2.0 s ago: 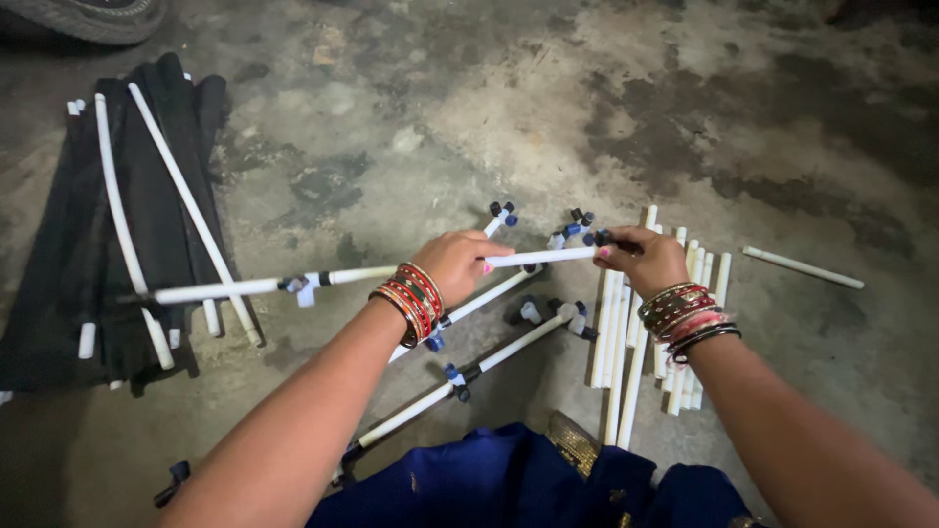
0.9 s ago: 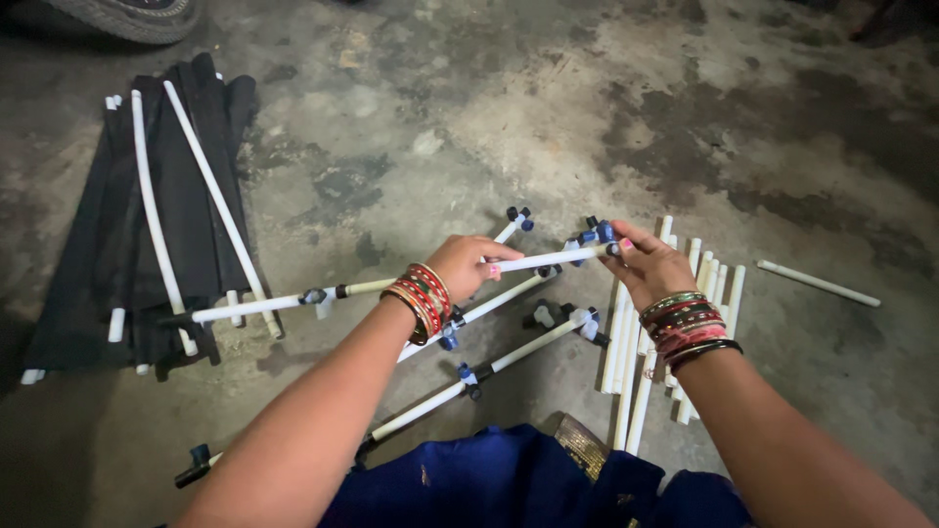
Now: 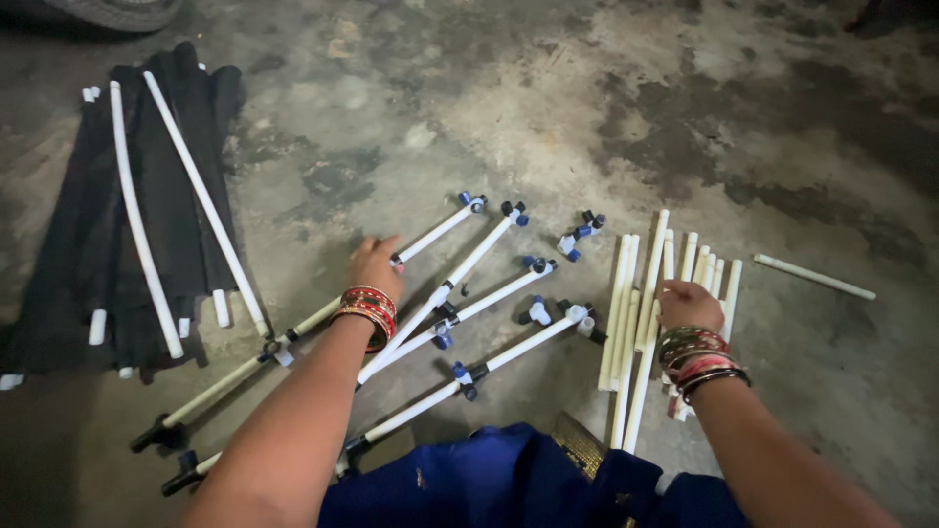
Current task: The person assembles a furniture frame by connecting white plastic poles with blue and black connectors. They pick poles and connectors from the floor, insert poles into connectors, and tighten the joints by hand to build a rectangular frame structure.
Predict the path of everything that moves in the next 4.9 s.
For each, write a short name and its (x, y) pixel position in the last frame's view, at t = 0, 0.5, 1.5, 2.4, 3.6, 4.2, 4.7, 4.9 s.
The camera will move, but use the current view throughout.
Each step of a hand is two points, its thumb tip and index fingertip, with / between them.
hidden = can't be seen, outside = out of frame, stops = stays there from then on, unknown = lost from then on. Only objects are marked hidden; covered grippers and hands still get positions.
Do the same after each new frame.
long white pole assembly with connectors: (414, 411) (414, 411) (416, 403) (399, 398) (410, 392) stops
short white plastic pole: hidden hidden hidden hidden hidden (743, 324) (787, 314) (766, 313)
short white plastic pole: (731, 305) (731, 305) (731, 305) (731, 305) (724, 311) (747, 322) (787, 317) (790, 326)
left hand: (393, 267)/(398, 236) (497, 293)/(514, 268) (513, 350)/(533, 301) (510, 338)/(521, 291) (514, 336)/(522, 291) (510, 336)/(520, 288) stops
right hand: (667, 298)/(668, 291) (617, 320)/(625, 305) (620, 328)/(623, 306) (610, 319)/(626, 329) (704, 347)/(704, 349) (718, 350)/(727, 352) (774, 329)/(765, 347) (777, 340)/(766, 359)

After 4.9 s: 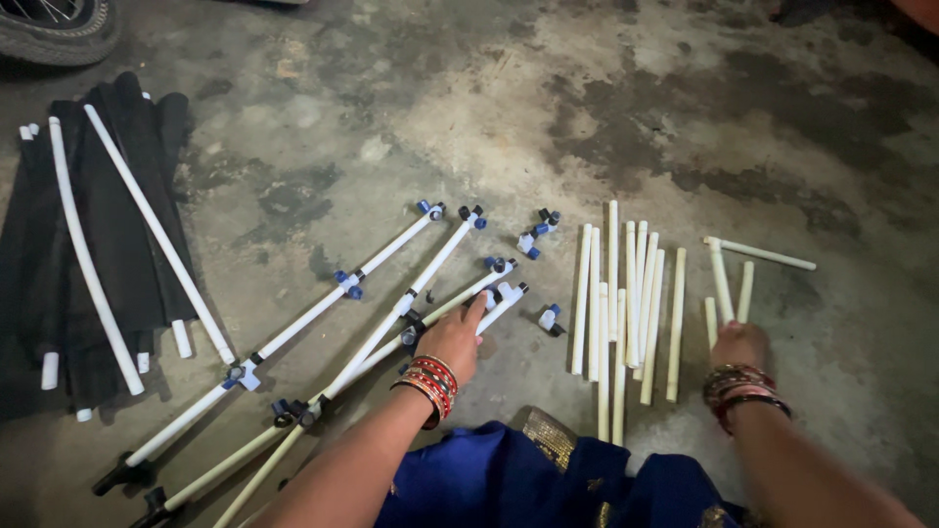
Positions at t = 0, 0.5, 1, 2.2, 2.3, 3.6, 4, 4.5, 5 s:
long white pole assembly with connectors: (376, 406) (376, 407) (377, 406) (361, 444) (359, 451) (378, 471) (375, 472) (380, 458) (407, 468)
short white plastic pole: (723, 293) (693, 289) (709, 289) (658, 154) (677, 143) (665, 207) (673, 200) (660, 218) (648, 215)
short white plastic pole: (744, 304) (711, 294) stops
left hand: (476, 341)/(481, 295) (476, 341)/(482, 295) (476, 339)/(484, 295) (499, 314)/(515, 273) (503, 313)/(518, 273) (530, 341)/(557, 301) (530, 332)/(558, 292) (541, 316)/(529, 288) (570, 305)/(551, 289)
right hand: (736, 319)/(728, 338) (705, 317)/(698, 329) (715, 318)/(704, 330) (648, 203)/(639, 184) (644, 203)/(638, 184) (615, 234)/(621, 227) (619, 236)/(632, 223) (603, 254)/(610, 232) (598, 251)/(599, 254)

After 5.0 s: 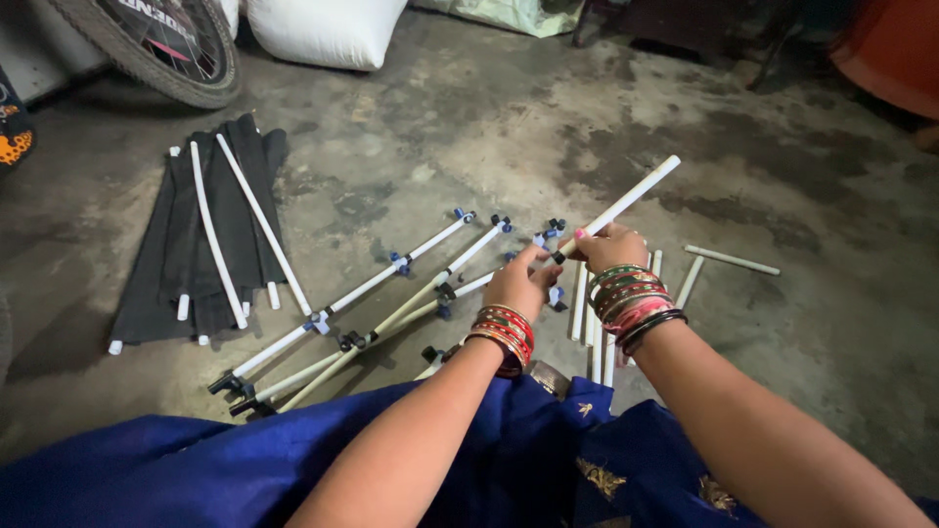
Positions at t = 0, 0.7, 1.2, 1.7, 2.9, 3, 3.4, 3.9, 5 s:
long white pole assembly with connectors: (389, 330) (389, 330) (389, 330) (389, 330) (404, 311) (405, 309) (402, 311) (393, 315) (374, 311)
long white pole assembly with connectors: (428, 373) (389, 356) (468, 273) stops
short white plastic pole: (619, 207) (640, 233) (622, 250) (614, 268) (614, 267) (615, 268) (609, 266) (624, 272) (633, 258)
left hand: (557, 269)/(544, 259) (544, 266)/(543, 262) (497, 327)/(500, 300) (456, 302)/(463, 287) (486, 302)/(501, 282) (487, 302)/(501, 281) (485, 303)/(498, 286) (477, 307)/(486, 292) (478, 286)/(480, 272)
right hand: (581, 234)/(584, 239) (614, 240)/(603, 230) (588, 268)/(586, 264) (583, 278)/(587, 270) (581, 274)/(577, 277) (578, 274)/(573, 278) (575, 287)/(570, 281) (613, 272)/(616, 266) (625, 252)/(624, 249)

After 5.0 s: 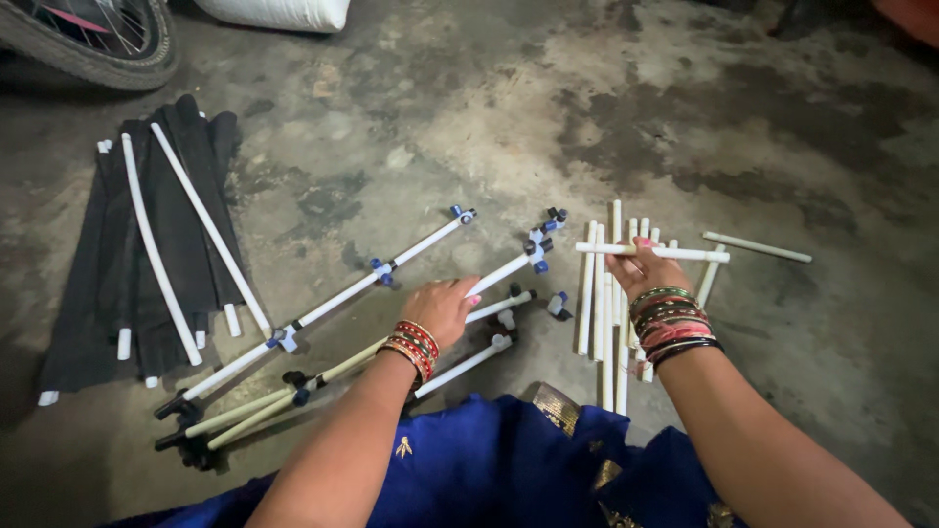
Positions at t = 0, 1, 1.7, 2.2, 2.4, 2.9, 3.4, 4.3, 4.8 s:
left hand: (476, 296)/(478, 279) (494, 316)/(499, 299) (492, 314)/(499, 294) stops
right hand: (642, 247)/(640, 242) (626, 239)/(619, 246) (618, 252)/(615, 241) (619, 242)/(616, 237) (615, 242)/(611, 246) (615, 247)/(613, 240) (622, 238)/(614, 244) (634, 245)/(629, 248) (638, 250)/(633, 244)

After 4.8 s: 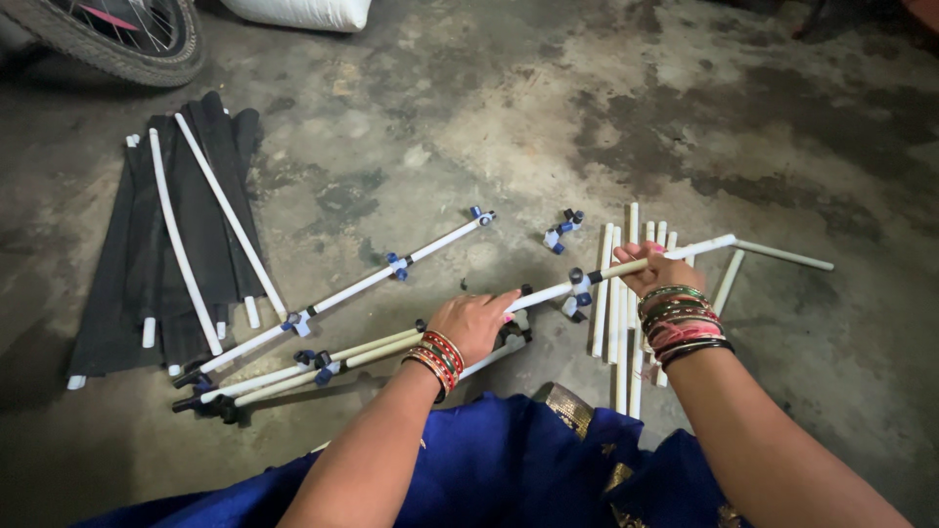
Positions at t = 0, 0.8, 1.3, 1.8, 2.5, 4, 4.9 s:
long white pole assembly with connectors: (348, 293) (348, 293) (345, 303) (369, 303) (423, 284) (453, 280) (407, 285)
long white pole assembly with connectors: (411, 340) (364, 348) (261, 438) stops
short white plastic pole: (668, 257) (656, 250) (661, 255) (670, 245) (685, 240) (704, 226) (643, 246)
left hand: (509, 314)/(517, 292) (464, 284)/(456, 266) (412, 285)/(411, 264) (464, 261)/(464, 253) (503, 278)/(512, 264) (527, 273)/(533, 256) (491, 272)/(498, 249)
right hand: (654, 254)/(648, 247) (645, 246)/(640, 243) (652, 250)/(645, 246) (660, 238)/(656, 236) (671, 232)/(670, 232) (666, 212)/(666, 229) (646, 258)/(642, 235)

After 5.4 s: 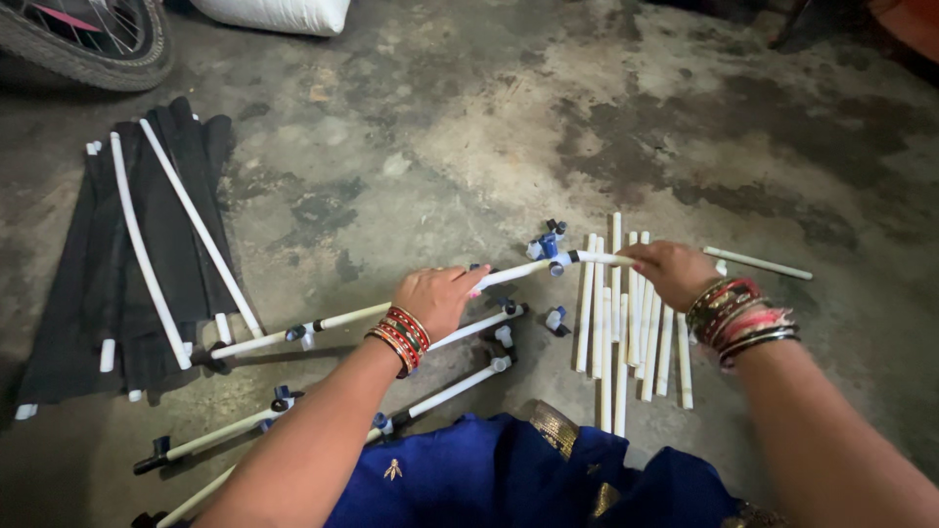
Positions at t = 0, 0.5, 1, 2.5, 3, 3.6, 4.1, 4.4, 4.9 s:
long white pole assembly with connectors: (381, 309) (390, 303) (353, 283) (346, 292) stops
long white pole assembly with connectors: (376, 433) (376, 433) (376, 433) (371, 438) (361, 439) (352, 431) (342, 422) (347, 427) (338, 415)
short white plastic pole: (646, 263) (650, 263) (646, 257) (602, 293) (602, 287) (602, 282) (601, 276) (608, 288) (604, 301)
left hand: (474, 293)/(487, 271) (475, 295)/(487, 279) (419, 269)/(429, 259) (523, 328)/(521, 308) (517, 323)/(521, 298) (526, 332)/(531, 309) (526, 322)/(530, 306) (533, 337)/(532, 320) (530, 338)/(530, 325)
right hand: (631, 263)/(625, 255) (622, 268)/(616, 259) (645, 266)/(650, 254) (604, 288)/(600, 286) (604, 282)/(605, 279) (600, 276)/(596, 277) (600, 277)/(596, 268) (590, 287)/(582, 292) (569, 311)/(573, 308)

